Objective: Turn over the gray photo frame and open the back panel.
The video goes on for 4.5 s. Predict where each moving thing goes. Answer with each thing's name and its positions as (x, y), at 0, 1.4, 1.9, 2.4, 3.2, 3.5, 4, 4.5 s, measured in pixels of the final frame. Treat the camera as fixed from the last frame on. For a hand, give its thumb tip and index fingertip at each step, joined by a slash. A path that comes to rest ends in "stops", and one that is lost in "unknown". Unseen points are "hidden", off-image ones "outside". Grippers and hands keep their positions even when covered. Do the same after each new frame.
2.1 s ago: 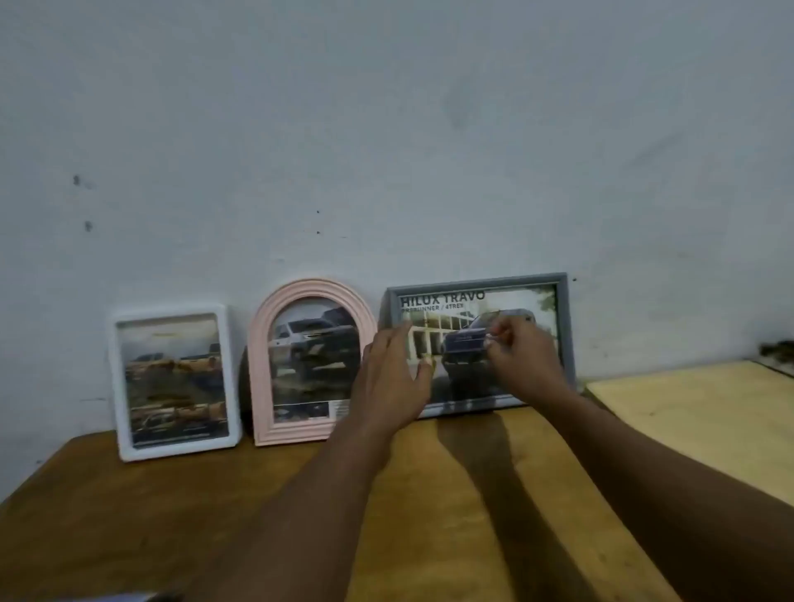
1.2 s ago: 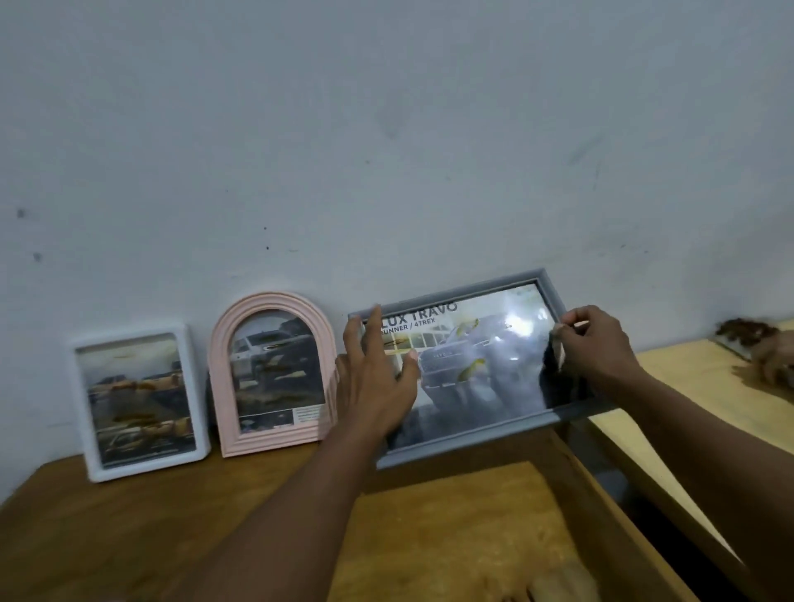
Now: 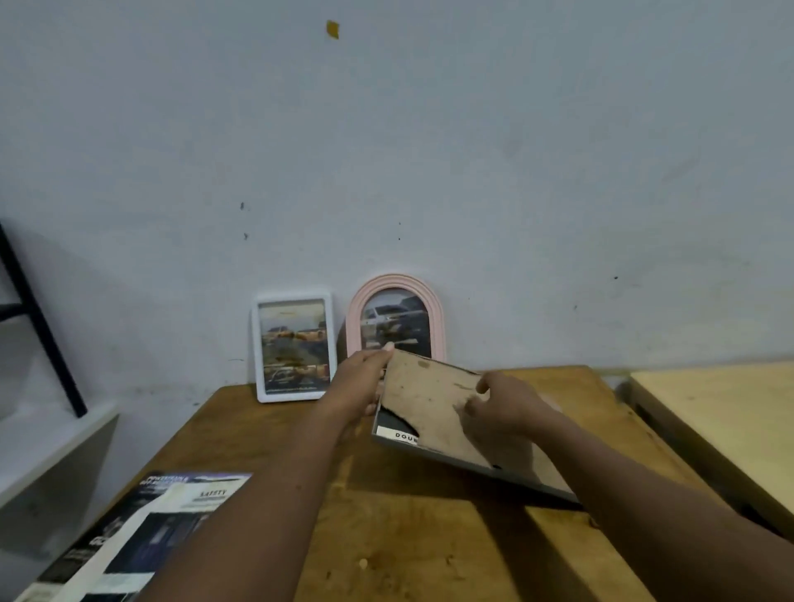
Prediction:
brown back panel: (465, 420) (468, 438) (476, 428) (473, 403) (458, 359) (470, 429) outside outside
left hand: (392, 345)/(395, 357) (346, 394)/(364, 403) (368, 402)/(359, 391) (370, 393)/(369, 391) (372, 356)/(375, 329) (361, 408)/(354, 372) (367, 591)/(328, 558) (385, 502)/(356, 467)
right hand: (458, 400)/(474, 394) (373, 463)/(409, 422) (400, 453)/(401, 437) (398, 405)/(416, 408) (505, 357)/(538, 336) (528, 396)/(562, 373) (541, 559)/(579, 528) (529, 472)/(554, 455)

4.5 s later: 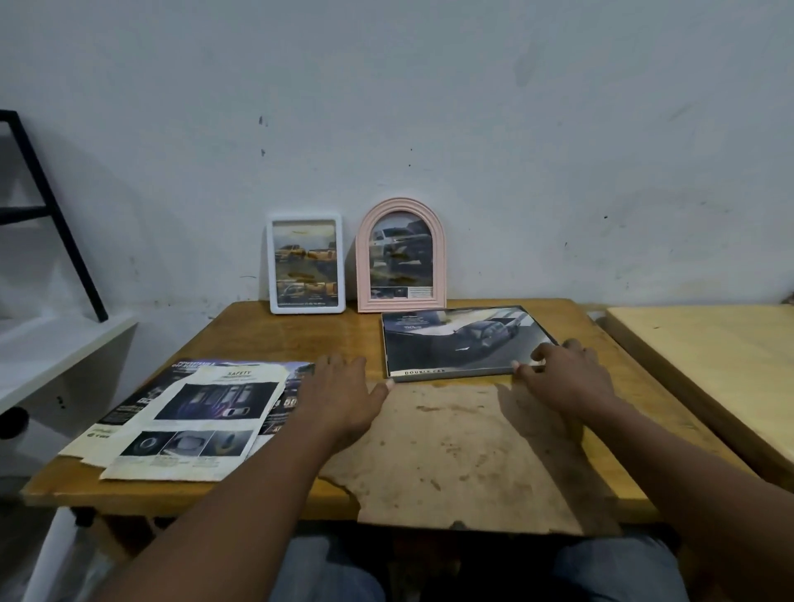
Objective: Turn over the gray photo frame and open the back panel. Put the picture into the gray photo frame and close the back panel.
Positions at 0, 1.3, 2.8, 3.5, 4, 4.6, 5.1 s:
Hilux Double Cab picture: (469, 340) (429, 308) (570, 343) stops
purple truck ad / car interior picture: (285, 391) (285, 391) (285, 391) (285, 391) (284, 348) (416, 345) (410, 355)
white Safety brochure sheets: (196, 420) (196, 420) (196, 420) (181, 426) (168, 440) stops
left hand: (391, 378)/(365, 357) (391, 341)/(376, 318) (435, 329)/(422, 313) (264, 400)/(243, 372) (257, 384)/(257, 347) (367, 350)/(363, 344) (361, 345)/(352, 340)
right hand: (513, 362)/(534, 354) (486, 294)/(485, 274) (456, 320)/(456, 303) (279, 385)/(283, 354) (314, 306)/(303, 272) (459, 311)/(459, 273) (427, 339)/(438, 336)

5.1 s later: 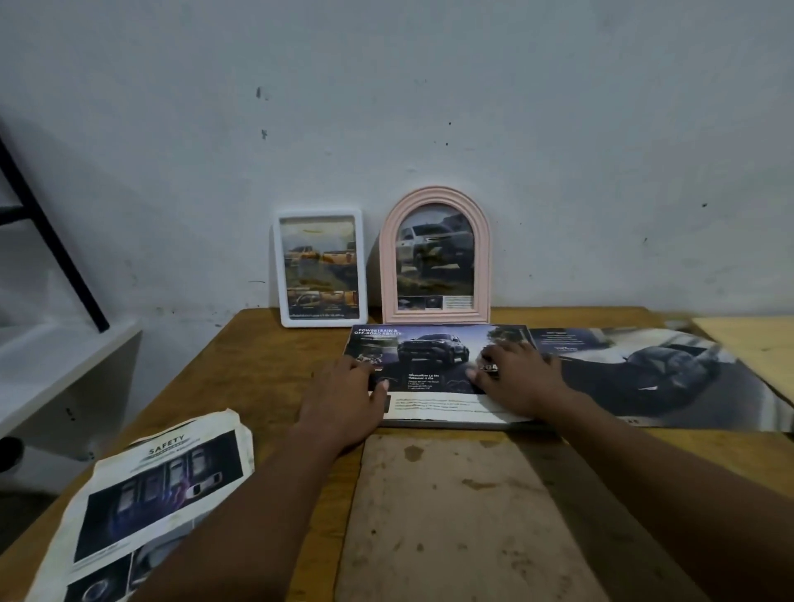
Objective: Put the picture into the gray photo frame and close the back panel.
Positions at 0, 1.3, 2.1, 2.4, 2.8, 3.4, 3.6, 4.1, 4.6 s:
brown back panel: (496, 521) (496, 521) (520, 537) (498, 505) (455, 401) (447, 378) stops
purple truck ad / car interior picture: (444, 375) (444, 368) (432, 334) (432, 334) (432, 334) hidden hidden hidden hidden
left hand: (387, 377)/(375, 366) (408, 397)/(383, 350) (442, 521)/(423, 450) (421, 494)/(415, 459) (395, 385)/(390, 368) (392, 355)/(385, 346) (394, 359)/(384, 346) (392, 358)/(377, 337) (398, 364)/(385, 342)
right hand: (469, 368)/(481, 360) (502, 365)/(511, 341) (603, 493)/(630, 464) (595, 476)/(617, 452) (517, 372)/(536, 367) (492, 351)/(512, 346) (493, 355)/(513, 349) (513, 347)/(524, 335) (493, 358)/(503, 346)

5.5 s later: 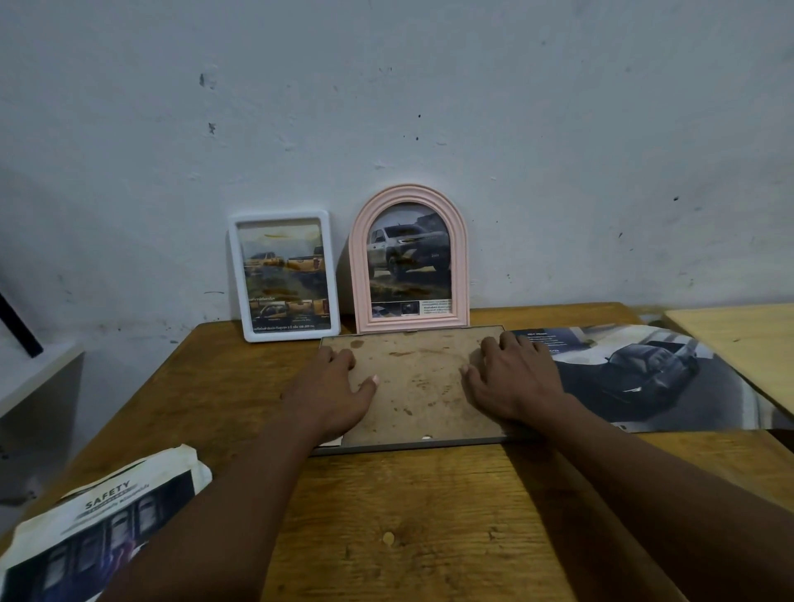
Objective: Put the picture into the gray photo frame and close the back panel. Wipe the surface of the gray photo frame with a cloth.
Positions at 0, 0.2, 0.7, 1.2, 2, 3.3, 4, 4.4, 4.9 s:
gray photo frame: (422, 392) (422, 392) (422, 392) (424, 393) (565, 345) (412, 447) (414, 438) stops
brown back panel: (419, 385) (422, 386) (421, 388) (425, 385) (511, 314) hidden hidden hidden hidden
tan cloth: (761, 515) (761, 515) (761, 515) (761, 515) (761, 515) (761, 515) (685, 521) (711, 514) (454, 396)
left hand: (377, 372)/(355, 355) (388, 365)/(361, 339) (395, 371)/(362, 336) (373, 369)/(353, 345) (495, 311)/(478, 301) (331, 432)/(302, 400) (631, 501)/(593, 430) (595, 470)/(564, 403) (318, 391)/(304, 358)
right hand: (462, 365)/(481, 347) (449, 361)/(461, 350) (442, 360)/(459, 339) (499, 341)/(515, 333) (608, 142)/(594, 151) (477, 416)/(490, 374) (671, 486)/(672, 445) (709, 491)/(703, 481) (460, 380)/(452, 378)

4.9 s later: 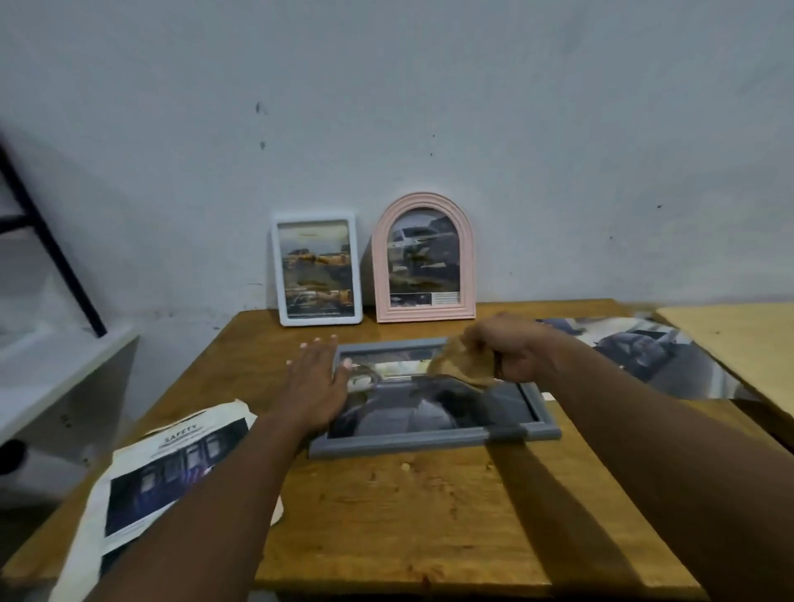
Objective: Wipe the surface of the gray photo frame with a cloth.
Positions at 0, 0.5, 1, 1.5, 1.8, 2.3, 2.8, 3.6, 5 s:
tan cloth: (462, 362) (355, 357) (374, 357) (476, 347) (431, 354) (351, 369) (447, 368) (352, 401) (377, 424)
left hand: (348, 359)/(336, 334) (335, 360)/(325, 321) (350, 365)/(337, 333) (346, 358)/(339, 342) (339, 349)/(333, 339) (332, 338)/(346, 355) (354, 355)/(347, 342) (337, 345)/(347, 350) (346, 349)/(349, 359)
right hand: (466, 348)/(460, 347) (364, 380)/(353, 370) (390, 374)/(374, 359) (476, 364)/(486, 367) (403, 373)/(416, 382) (358, 390)/(348, 384) (468, 386)/(444, 369) (356, 416)/(345, 405) (398, 444)/(379, 432)

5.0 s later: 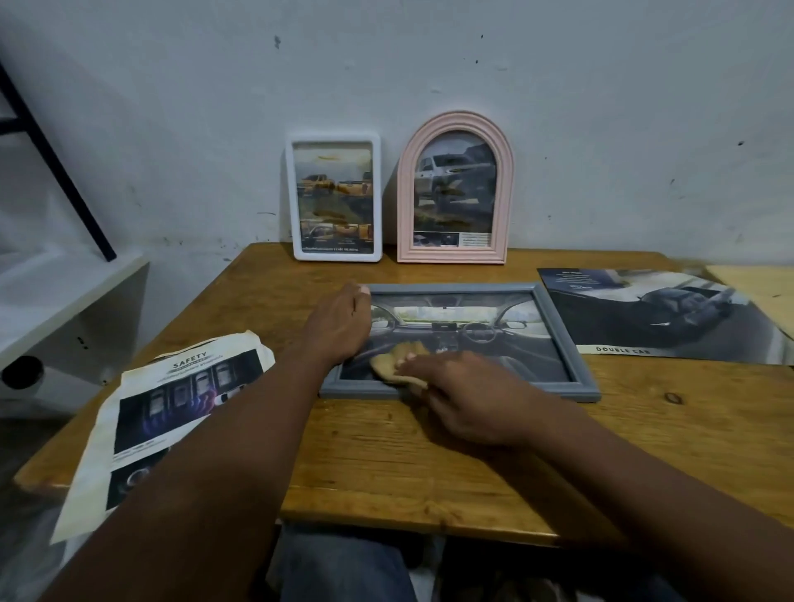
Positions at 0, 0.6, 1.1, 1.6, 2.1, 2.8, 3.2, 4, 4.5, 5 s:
tan cloth: (397, 364) (574, 284) (530, 283) hidden hidden (526, 410) (458, 379) (361, 363) (364, 324) (371, 292)
left hand: (363, 285)/(366, 296) (426, 298)/(407, 268) (522, 343)/(507, 309) (501, 334)/(504, 310) (498, 327)/(500, 305) (558, 408)/(526, 342) (463, 391)/(453, 350) (356, 364)/(336, 328) (367, 326)/(341, 296) (376, 287)/(349, 264)
right hand: (418, 386)/(398, 372) (601, 268)/(582, 270) (512, 298)/(529, 302) (527, 324)/(534, 295) (555, 392)/(536, 365) (526, 334)/(536, 322) (525, 338)/(535, 318) (522, 345)/(528, 333) (521, 342)/(528, 338) (511, 343)/(520, 321)

